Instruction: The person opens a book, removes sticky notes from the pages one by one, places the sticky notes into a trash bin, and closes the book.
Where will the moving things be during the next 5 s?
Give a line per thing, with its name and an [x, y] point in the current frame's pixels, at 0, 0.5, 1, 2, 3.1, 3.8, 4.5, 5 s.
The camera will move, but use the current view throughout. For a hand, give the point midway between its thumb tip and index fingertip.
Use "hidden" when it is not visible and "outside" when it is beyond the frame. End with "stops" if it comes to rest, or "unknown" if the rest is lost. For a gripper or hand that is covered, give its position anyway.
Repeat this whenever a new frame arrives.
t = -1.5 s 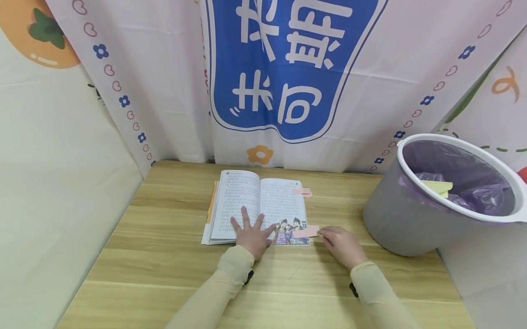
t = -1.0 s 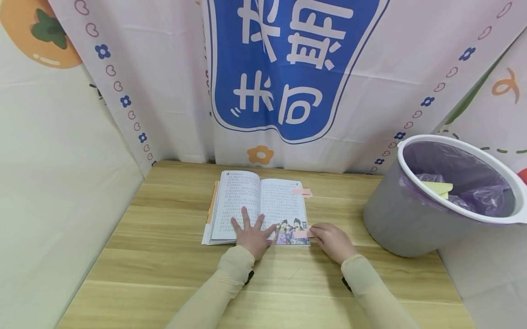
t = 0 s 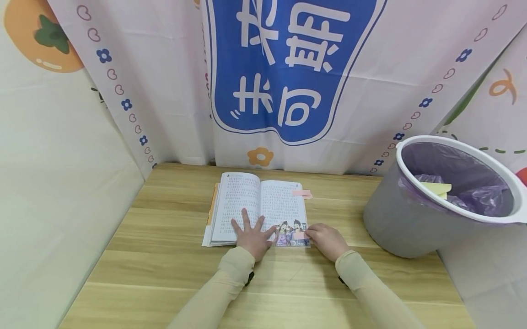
pink sticky note strip: [301, 236] [302, 235] [302, 233] [350, 192] [457, 152] [449, 192] [445, 193] [442, 194]
right hand: [300, 234] [300, 234] [300, 231] [344, 193] [468, 160] [444, 176] [422, 161] [353, 183]

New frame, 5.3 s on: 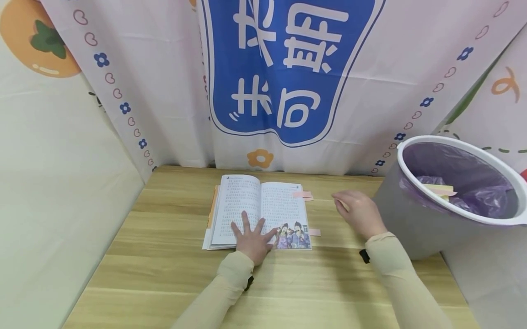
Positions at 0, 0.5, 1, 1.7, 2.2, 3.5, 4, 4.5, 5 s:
pink sticky note strip: [303, 195] [303, 195] [298, 193] [298, 193] [298, 193] [354, 197] [375, 204] [446, 186] [455, 166]
right hand: [327, 198] [310, 199] [295, 195] [295, 196] [295, 196] [350, 198] [380, 208] [449, 189] [459, 170]

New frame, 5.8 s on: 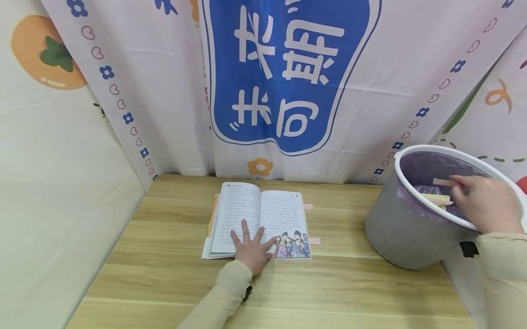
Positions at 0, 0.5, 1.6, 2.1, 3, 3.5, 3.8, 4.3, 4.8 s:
pink sticky note strip: [444, 183] [436, 194] [442, 201] hidden hidden hidden hidden hidden hidden
right hand: [446, 182] [434, 192] [346, 221] [306, 238] [305, 237] [302, 233] [299, 232] [294, 228] [291, 230]

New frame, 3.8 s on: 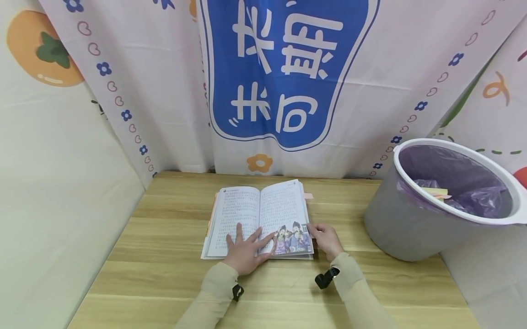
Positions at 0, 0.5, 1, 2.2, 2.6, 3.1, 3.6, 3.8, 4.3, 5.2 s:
open illustrated book: [259, 221] [258, 221] [257, 219] [264, 225] stops
left hand: [265, 243] [253, 227] [203, 210] [264, 236] unknown
right hand: [299, 227] [294, 223] [291, 226] [302, 231] [307, 238] [289, 237] [281, 239] [281, 240] [281, 238] [290, 229]

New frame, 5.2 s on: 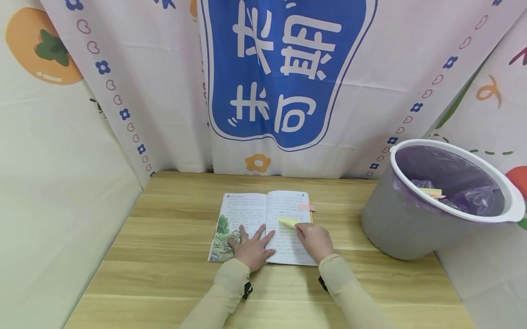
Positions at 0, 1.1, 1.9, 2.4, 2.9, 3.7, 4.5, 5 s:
yellow square sticky note: [289, 223] [288, 222] [350, 173] [433, 157] [433, 167] [420, 187] stops
right hand: [289, 228] [285, 227] [357, 180] [441, 161] [437, 171] [346, 208] [309, 241] [310, 243]

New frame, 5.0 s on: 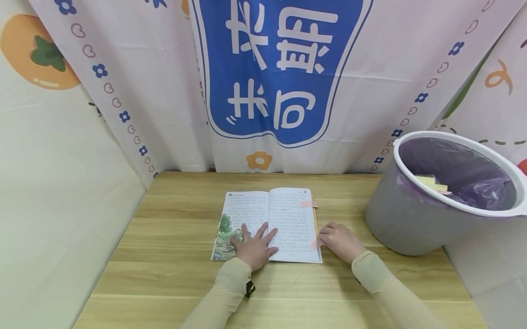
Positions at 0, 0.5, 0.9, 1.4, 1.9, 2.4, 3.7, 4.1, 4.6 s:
pink sticky note strip: [316, 243] [317, 240] [317, 236] [326, 217] [426, 165] [445, 157] hidden hidden hidden
right hand: [312, 241] [314, 240] [313, 238] [327, 218] [425, 169] [448, 164] [378, 174] [327, 192] [310, 203]

